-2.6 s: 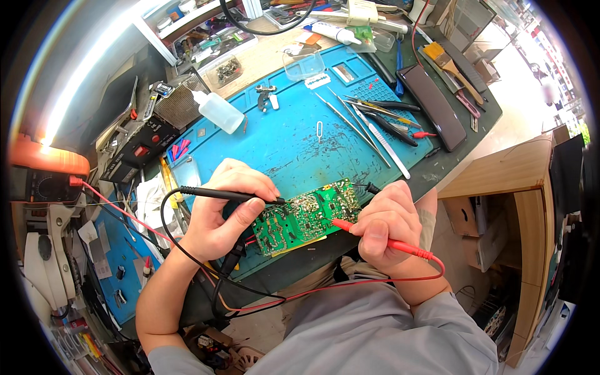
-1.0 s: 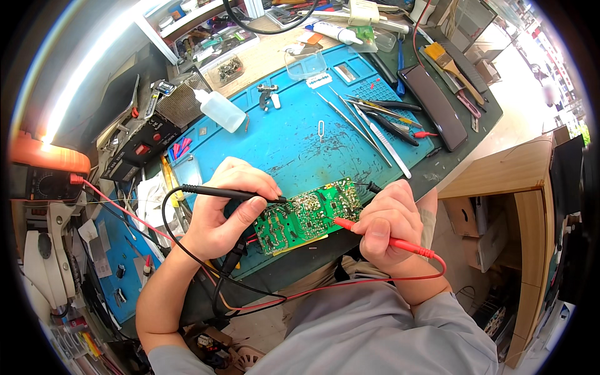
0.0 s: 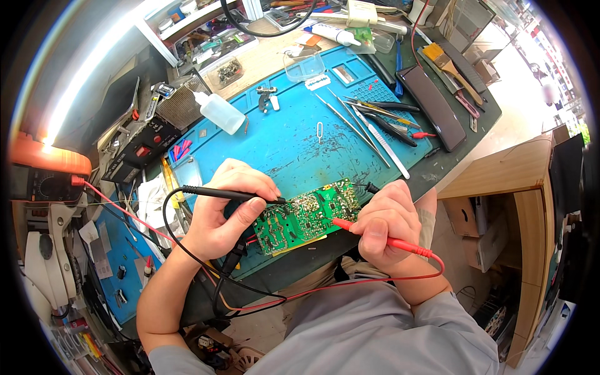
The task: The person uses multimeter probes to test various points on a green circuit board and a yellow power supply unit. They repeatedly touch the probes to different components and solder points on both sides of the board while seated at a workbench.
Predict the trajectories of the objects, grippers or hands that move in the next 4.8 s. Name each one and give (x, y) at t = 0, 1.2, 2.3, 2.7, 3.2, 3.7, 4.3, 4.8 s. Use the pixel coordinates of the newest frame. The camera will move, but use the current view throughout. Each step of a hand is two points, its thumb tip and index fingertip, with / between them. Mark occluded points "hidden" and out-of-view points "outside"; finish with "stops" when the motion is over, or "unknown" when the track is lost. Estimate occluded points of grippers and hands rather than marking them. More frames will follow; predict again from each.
black multimeter probe: (232, 194) (252, 335) (325, 290) (326, 286) (327, 287) (330, 276) (329, 273) (335, 272)
red multimeter probe: hidden (422, 240) (380, 152) (371, 167) (365, 169) (361, 165) (352, 160) (364, 165)
left hand: (266, 205)/(269, 199) (275, 307)/(280, 302) (331, 262)/(325, 261) (335, 258)/(326, 255) (331, 257)/(326, 256) (328, 249)/(327, 246) stops

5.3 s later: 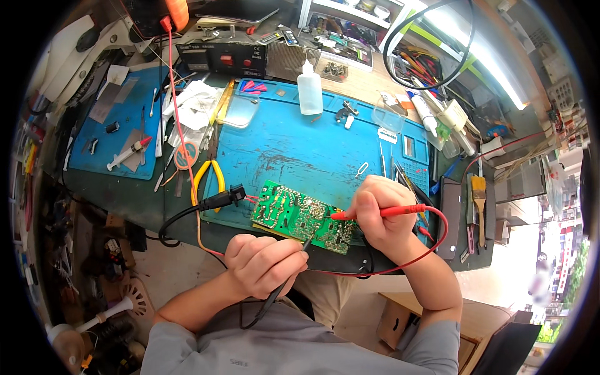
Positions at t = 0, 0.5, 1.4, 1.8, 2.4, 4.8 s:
red multimeter probe: (379, 213) (378, 216) (379, 216) (380, 225) (381, 226) (379, 205)
right hand: (352, 196)/(363, 212) (349, 195)/(365, 213) (359, 193)/(358, 217) (349, 208)/(360, 220) (350, 208)/(360, 220) (357, 185)/(354, 209)

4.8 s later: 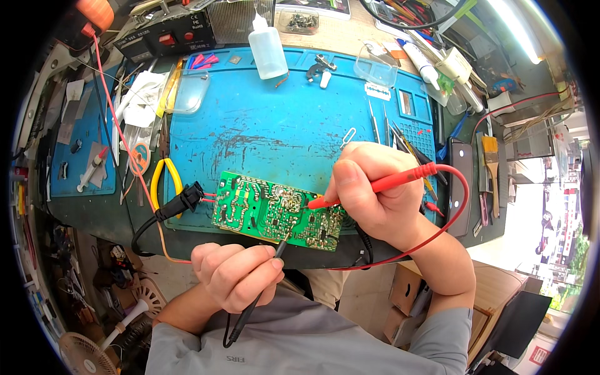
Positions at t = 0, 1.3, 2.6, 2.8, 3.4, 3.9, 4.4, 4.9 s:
red multimeter probe: (373, 187) (372, 187) (374, 185) (374, 185) (372, 185) (377, 194) (392, 319) (379, 313)
right hand: (340, 163)/(341, 193) (324, 171)/(349, 192) unknown

